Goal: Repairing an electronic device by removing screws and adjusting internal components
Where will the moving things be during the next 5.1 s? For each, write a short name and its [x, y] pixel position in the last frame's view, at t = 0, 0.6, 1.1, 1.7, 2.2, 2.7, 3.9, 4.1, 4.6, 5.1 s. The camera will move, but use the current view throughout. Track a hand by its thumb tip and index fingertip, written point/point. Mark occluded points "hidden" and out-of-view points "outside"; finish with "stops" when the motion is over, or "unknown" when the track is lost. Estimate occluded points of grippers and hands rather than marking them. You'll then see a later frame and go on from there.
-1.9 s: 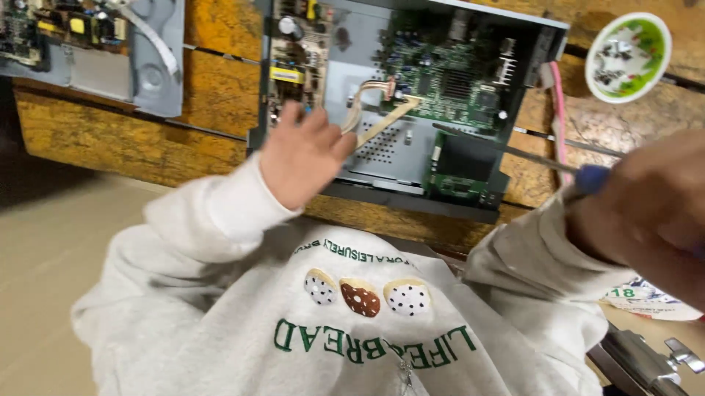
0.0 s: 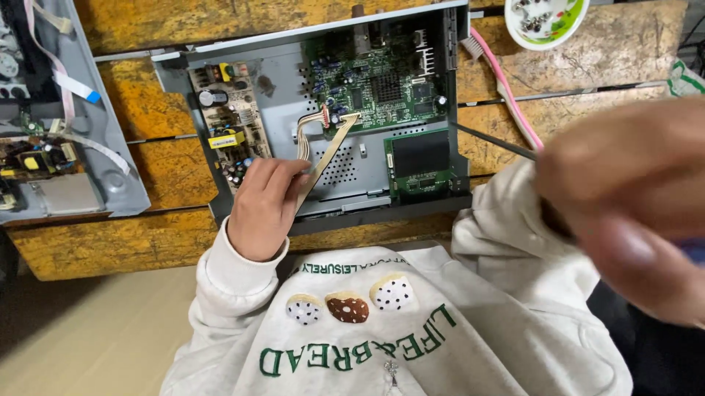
blue-handled screwdriver: [529, 155] [507, 185] [482, 136] [486, 192] [490, 197] [477, 179] [482, 166] [512, 167] [385, 255] [370, 253]
left hand: [306, 173]/[305, 168] [312, 176]/[314, 169] [310, 175]/[314, 165] [248, 184]/[264, 148] [259, 187]/[283, 192] [260, 188]/[284, 191] [265, 189]/[288, 193] [264, 188]/[287, 193] [282, 191]/[300, 196] [322, 203]/[316, 209]
right hand: [620, 249]/[632, 234] [430, 235]/[456, 225] [522, 204]/[530, 199] [581, 315]/[560, 268] [602, 287]/[577, 260] [577, 237]/[561, 221] [583, 189]/[567, 189] [614, 200]/[588, 199] [394, 353]/[406, 342] [367, 344]/[382, 341]

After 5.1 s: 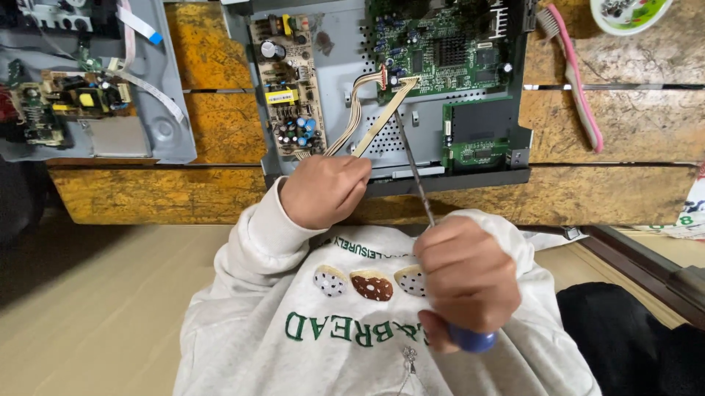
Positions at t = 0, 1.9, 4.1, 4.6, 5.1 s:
blue-handled screwdriver: [431, 220] [525, 66] hidden [697, 54] outside
left hand: [362, 176]/[355, 181] [437, 83]/[440, 88] [490, 76]/[479, 71] [476, 83]/[495, 65] [475, 87]/[477, 65]
right hand: [422, 310]/[436, 309] outside unknown

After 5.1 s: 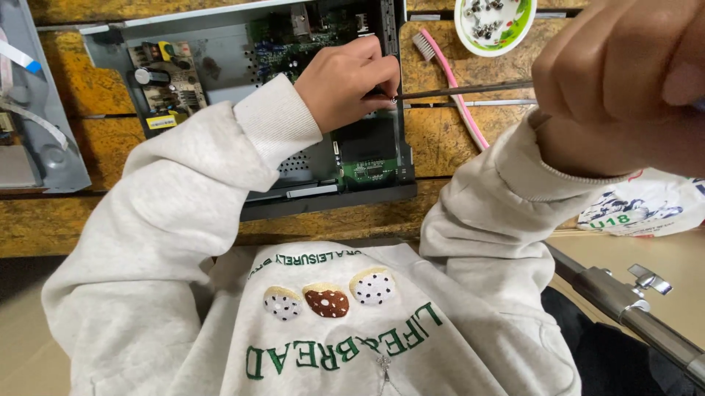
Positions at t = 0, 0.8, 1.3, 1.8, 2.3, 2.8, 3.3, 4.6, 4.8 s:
blue-handled screwdriver: [524, 85] [572, 79] [534, 78] [590, 81] [509, 108] [454, 164] [505, 134] [526, 49] [540, 19]
left hand: [390, 105]/[383, 85] [395, 95]/[378, 87] [393, 97]/[382, 85] [398, 97]/[396, 88] [398, 78]/[384, 95] [399, 93]/[375, 91] [396, 73]/[375, 95] [400, 76]/[409, 53] [383, 8]/outside
right hand: [673, 93]/[673, 93] [699, 78]/outside [700, 86]/[686, 91] [458, 96]/[494, 100] [380, 130]/[449, 129] [339, 191]/[415, 173] [383, 178]/[450, 156] [634, 57]/[497, 48] [631, 32]/[493, 50]

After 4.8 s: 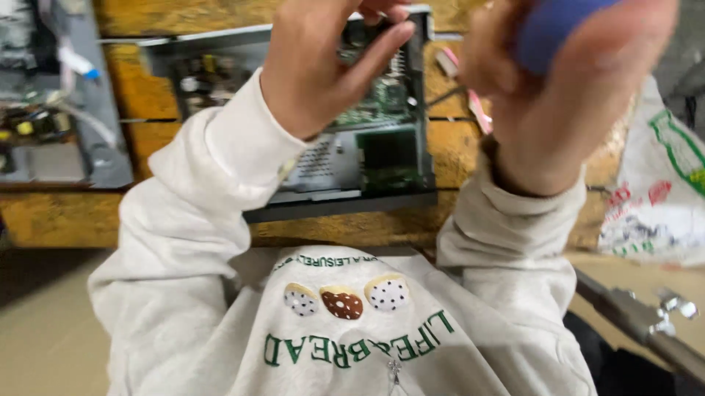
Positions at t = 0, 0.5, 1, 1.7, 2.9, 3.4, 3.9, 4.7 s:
blue-handled screwdriver: [545, 33] [515, 53] [546, 66] [506, 61] [510, 47] [501, 79] [496, 97] [535, 62]
left hand: [406, 26]/[393, 9] outside outside [406, 103]/[420, 58] [403, 119]/[422, 97] stops
right hand: [617, 40]/[505, 62] outside/[606, 25] [649, 32]/[631, 56] [508, 87]/outside [505, 79]/outside unknown

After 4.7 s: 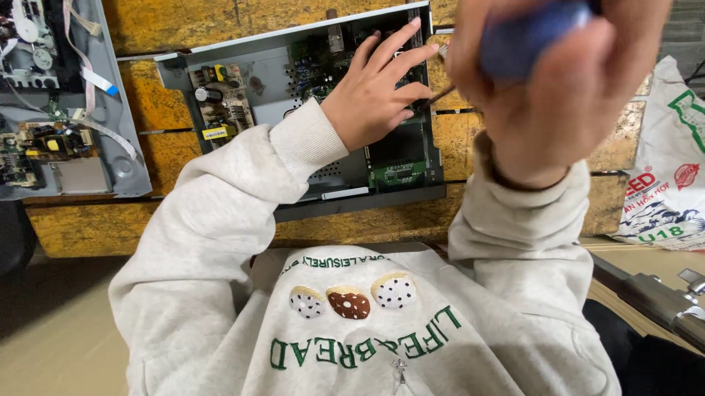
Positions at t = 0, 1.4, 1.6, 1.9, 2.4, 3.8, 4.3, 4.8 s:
blue-handled screwdriver: [518, 46] [522, 50] [537, 57] [537, 69] [536, 85] [615, 119] hidden hidden
left hand: [410, 113]/[422, 97] [408, 112]/[417, 96] [407, 115]/[425, 91] [410, 114]/[419, 96] [409, 109]/[420, 95] [420, 110]/[414, 98] [424, 92]/[414, 95] [418, 91]/[406, 91]
right hand: [585, 45]/[563, 3] [477, 77]/outside [436, 39]/[536, 4] unknown

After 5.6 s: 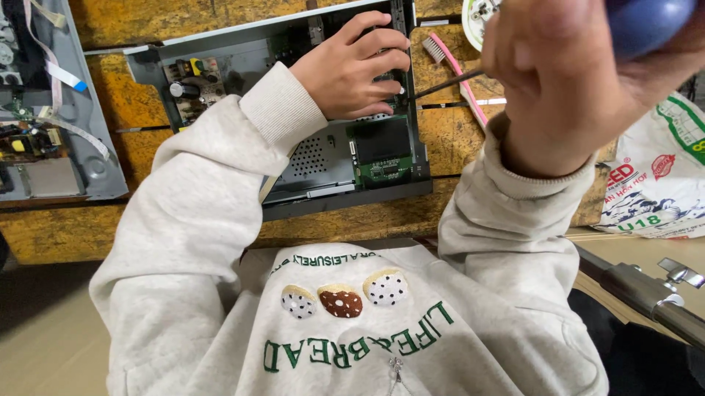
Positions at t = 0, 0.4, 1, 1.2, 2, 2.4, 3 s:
blue-handled screwdriver: [628, 26] [605, 31] [630, 41] [627, 35] [469, 16] [524, 39] [625, 177]
left hand: [394, 112]/[389, 86] [402, 93]/[387, 87] [402, 91]/[388, 87] [402, 88]/[387, 87] [403, 92]/[397, 88] [409, 85]/[392, 91] [409, 88]/[400, 87]
right hand: outside [533, 2]/outside [556, 15]/[556, 66] [557, 11]/[545, 65] [500, 54]/outside [590, 18]/[477, 54] [674, 228]/[562, 203]

